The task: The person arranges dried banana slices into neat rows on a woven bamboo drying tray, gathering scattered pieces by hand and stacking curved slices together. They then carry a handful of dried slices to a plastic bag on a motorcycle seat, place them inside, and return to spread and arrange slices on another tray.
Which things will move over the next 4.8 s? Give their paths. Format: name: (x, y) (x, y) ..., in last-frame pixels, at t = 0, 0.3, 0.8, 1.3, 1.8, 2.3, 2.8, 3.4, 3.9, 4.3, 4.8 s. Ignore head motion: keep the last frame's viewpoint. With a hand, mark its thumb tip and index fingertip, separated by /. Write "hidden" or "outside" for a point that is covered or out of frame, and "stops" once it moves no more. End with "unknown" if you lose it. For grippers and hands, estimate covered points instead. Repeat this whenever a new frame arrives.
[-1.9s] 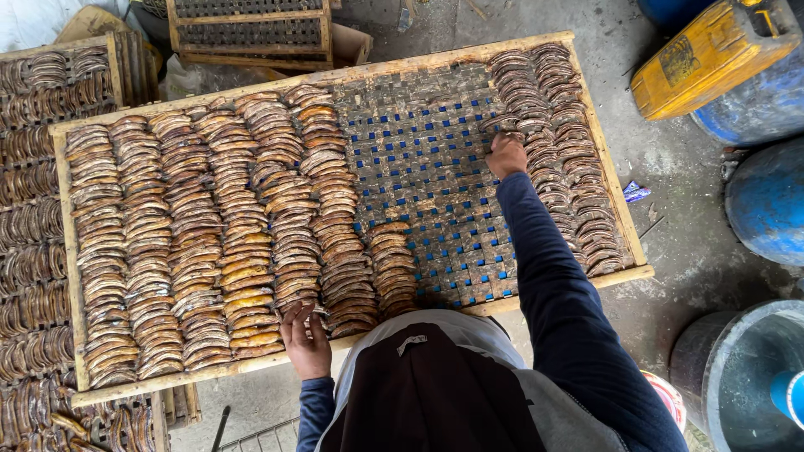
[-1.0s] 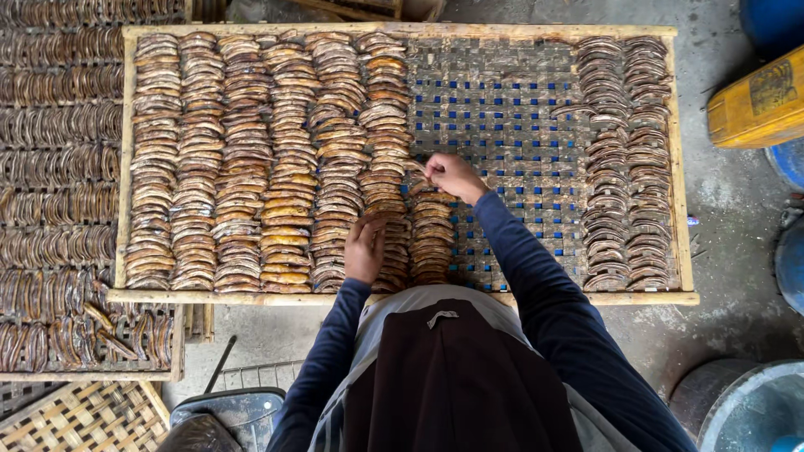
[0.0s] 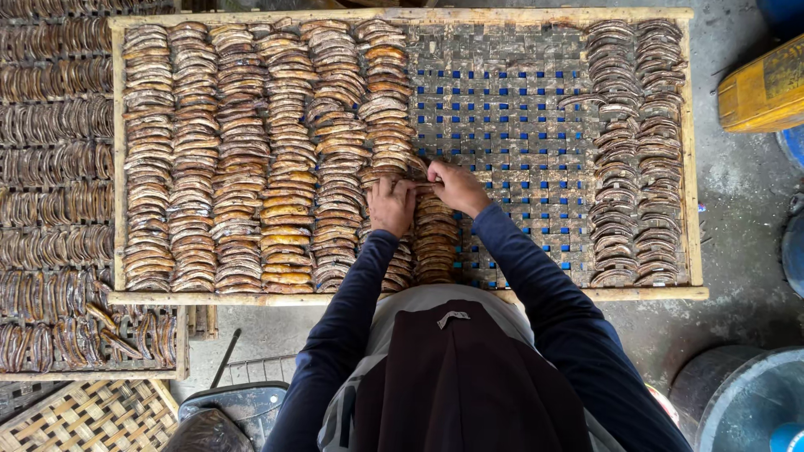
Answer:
thin curved dried banana slice: (579, 98) (579, 98) (579, 98) (579, 98) (579, 98) (579, 98) (579, 98) (588, 91) (423, 155) (432, 158) (434, 161)
left hand: (412, 190)/(411, 184) (418, 196)/(419, 188) (419, 187)/(414, 176) (415, 173)/(414, 168) (408, 173)/(404, 165) (408, 190)/(404, 184) (357, 257)/(353, 253) (339, 281)/(334, 276) (394, 226)/(386, 212) (417, 172)/(415, 160) (418, 171)/(409, 164)
right hand: (434, 187)/(433, 178) (434, 184)/(437, 169) (446, 170)/(449, 160) (446, 173)/(442, 173) (456, 158)/(455, 153) (437, 166)/(434, 163) (557, 130)/(560, 117) (586, 91)/(586, 90) (436, 149)/(433, 148) (446, 152)/(441, 147) (449, 155)/(442, 152)

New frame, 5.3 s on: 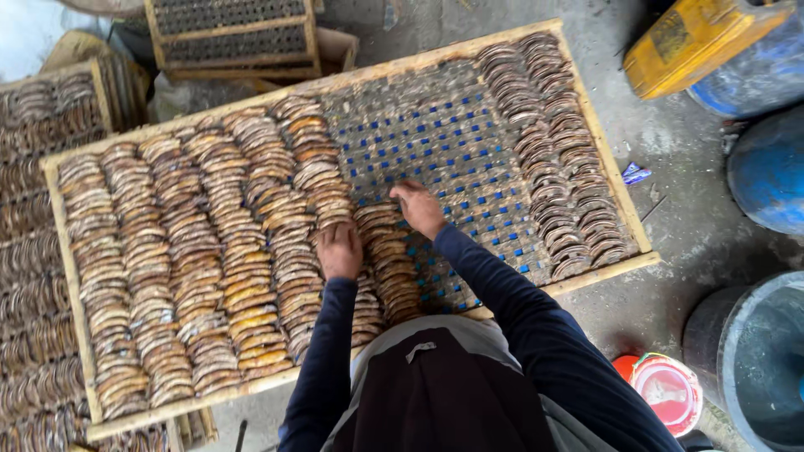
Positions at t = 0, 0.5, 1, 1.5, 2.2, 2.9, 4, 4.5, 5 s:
small stack of dried banana slices: hidden (516, 96) (518, 92) (523, 100) (517, 95) (371, 186) stops
left hand: (352, 229)/(351, 225) (334, 304)/(329, 299) (335, 308)/(331, 303) (334, 307)/(330, 300) (335, 309)/(331, 304) (339, 302)/(334, 297) (374, 209)/(366, 194) (366, 211)/(361, 202) (365, 253)/(364, 244)
right hand: (398, 196)/(393, 194) (492, 116)/(498, 92) (507, 109)/(509, 93) (507, 112)/(512, 98) (508, 97)/(508, 96) (393, 193)/(389, 189) (401, 175)/(399, 173) (506, 155)/(519, 135) (524, 160)/(529, 149)

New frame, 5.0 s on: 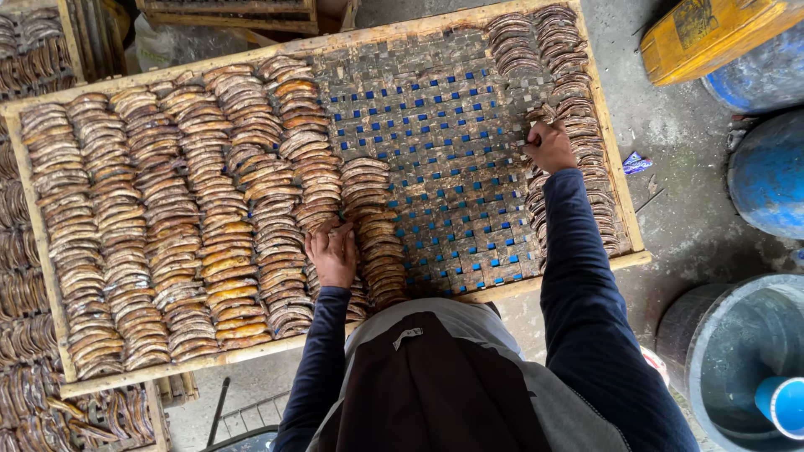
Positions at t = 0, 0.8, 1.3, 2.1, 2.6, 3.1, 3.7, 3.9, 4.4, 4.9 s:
few brown dried banana slices: (540, 118) (471, 116) (347, 144) (353, 142) (355, 146) (355, 146) (355, 146) hidden hidden hidden
pale dried banana slice: hidden hidden hidden (539, 154) (539, 154) (544, 158) (468, 125) (351, 138) stops
left hand: (349, 234)/(348, 225) (363, 223)/(359, 213) (362, 182)/(350, 161) (361, 157)/(344, 132) (350, 164)/(342, 147) (369, 227)/(367, 216) (366, 206)/(358, 190) (358, 187)/(345, 166) (358, 164)/(336, 143) (350, 188)/(341, 170)
right hand: (522, 147)/(529, 136) (462, 115)/(468, 115) (364, 148)/(360, 141) (370, 148)/(362, 137) (459, 162)/(458, 147) (515, 180)/(534, 163) (456, 116)/(456, 111) (359, 131)/(356, 126) (358, 129)/(357, 128) (483, 47)/(494, 18)

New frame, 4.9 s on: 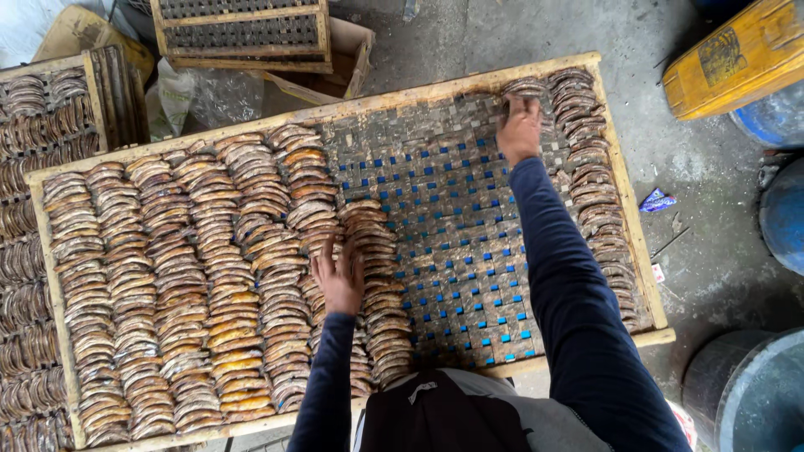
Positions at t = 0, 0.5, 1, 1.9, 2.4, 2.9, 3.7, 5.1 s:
handful of dried banana slices: (524, 90) (526, 89) (530, 104) (395, 292) (363, 348) (394, 342) (397, 351) (393, 355)
left hand: (359, 259)/(350, 241) (346, 300)/(338, 289) (342, 305)/(337, 295) (397, 284)/(408, 279) (359, 348)/(371, 335) (391, 336)/(400, 323) (396, 331)/(399, 330) (399, 334)/(401, 329)
right hand: (496, 114)/(508, 86) (493, 107)/(506, 90) (532, 101)/(532, 93) (456, 260)/(443, 251) (534, 119)/(531, 113) (479, 234)/(482, 226) (556, 264)/(561, 244) (579, 330)/(588, 316)

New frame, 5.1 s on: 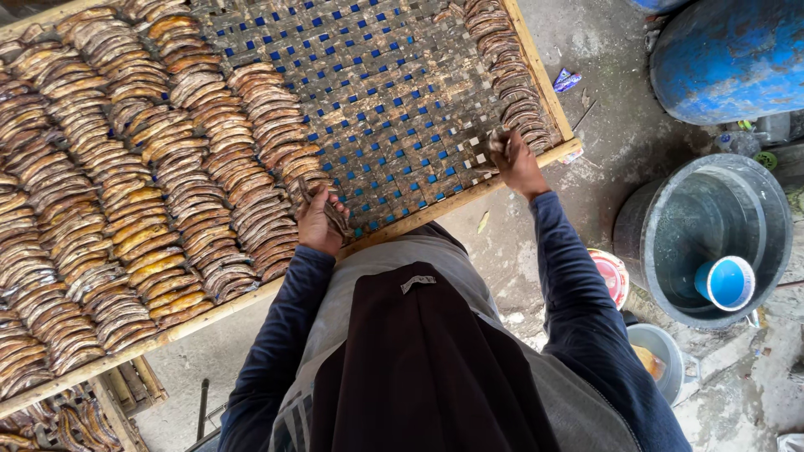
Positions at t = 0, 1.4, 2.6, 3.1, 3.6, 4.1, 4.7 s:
handful of dried banana slices: (322, 208) (323, 217) (320, 226) (314, 219) (322, 217) stops
left hand: (323, 189)/(325, 186) (300, 196)/(321, 196) (286, 207)/(311, 206) (275, 204)/(299, 193) (285, 203)/(309, 194) (283, 206)/(305, 199) (290, 203)/(317, 200)
right hand: (494, 152)/(500, 139) (448, 156)/(453, 145) (524, 151)/(523, 140) (532, 148)/(528, 146) (524, 112)/(510, 99) (528, 146)/(524, 134) (503, 82)/(501, 49)

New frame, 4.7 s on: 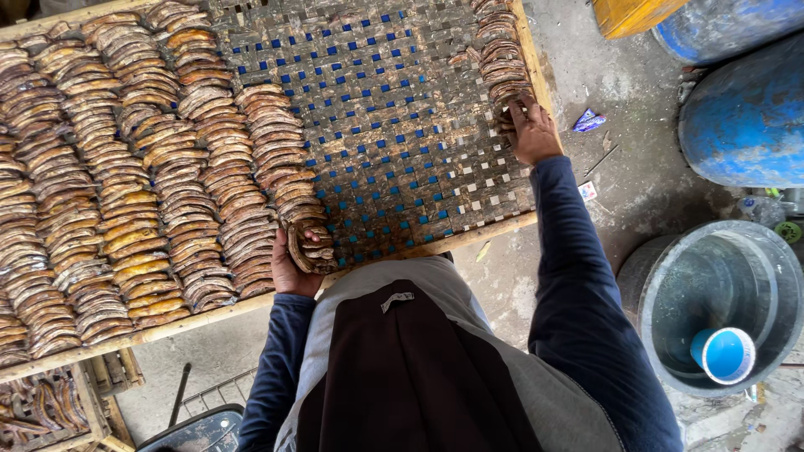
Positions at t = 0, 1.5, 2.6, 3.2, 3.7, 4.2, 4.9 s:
handful of dried banana slices: (310, 246) (297, 211) (309, 228) (283, 270) (284, 266) (290, 261) (301, 249)
golden dried banana slices: hidden hidden (296, 173) (238, 70) (250, 71) stops
dark dried banana slice: hidden hidden hidden hidden hidden (511, 98) (509, 70)
left hand: (276, 229)/(304, 229) (261, 200)/(298, 179) (265, 227)/(302, 203) (241, 283)/(268, 247) (240, 276)/(270, 243) (240, 264)/(277, 232) (249, 249)/(287, 220)
right hand: (511, 131)/(514, 99) (322, 211)/(300, 179) (305, 155)/(301, 144) (234, 54)/(229, 41) (251, 47)/(242, 45) (407, 73)/(403, 62) (512, 91)/(508, 83)

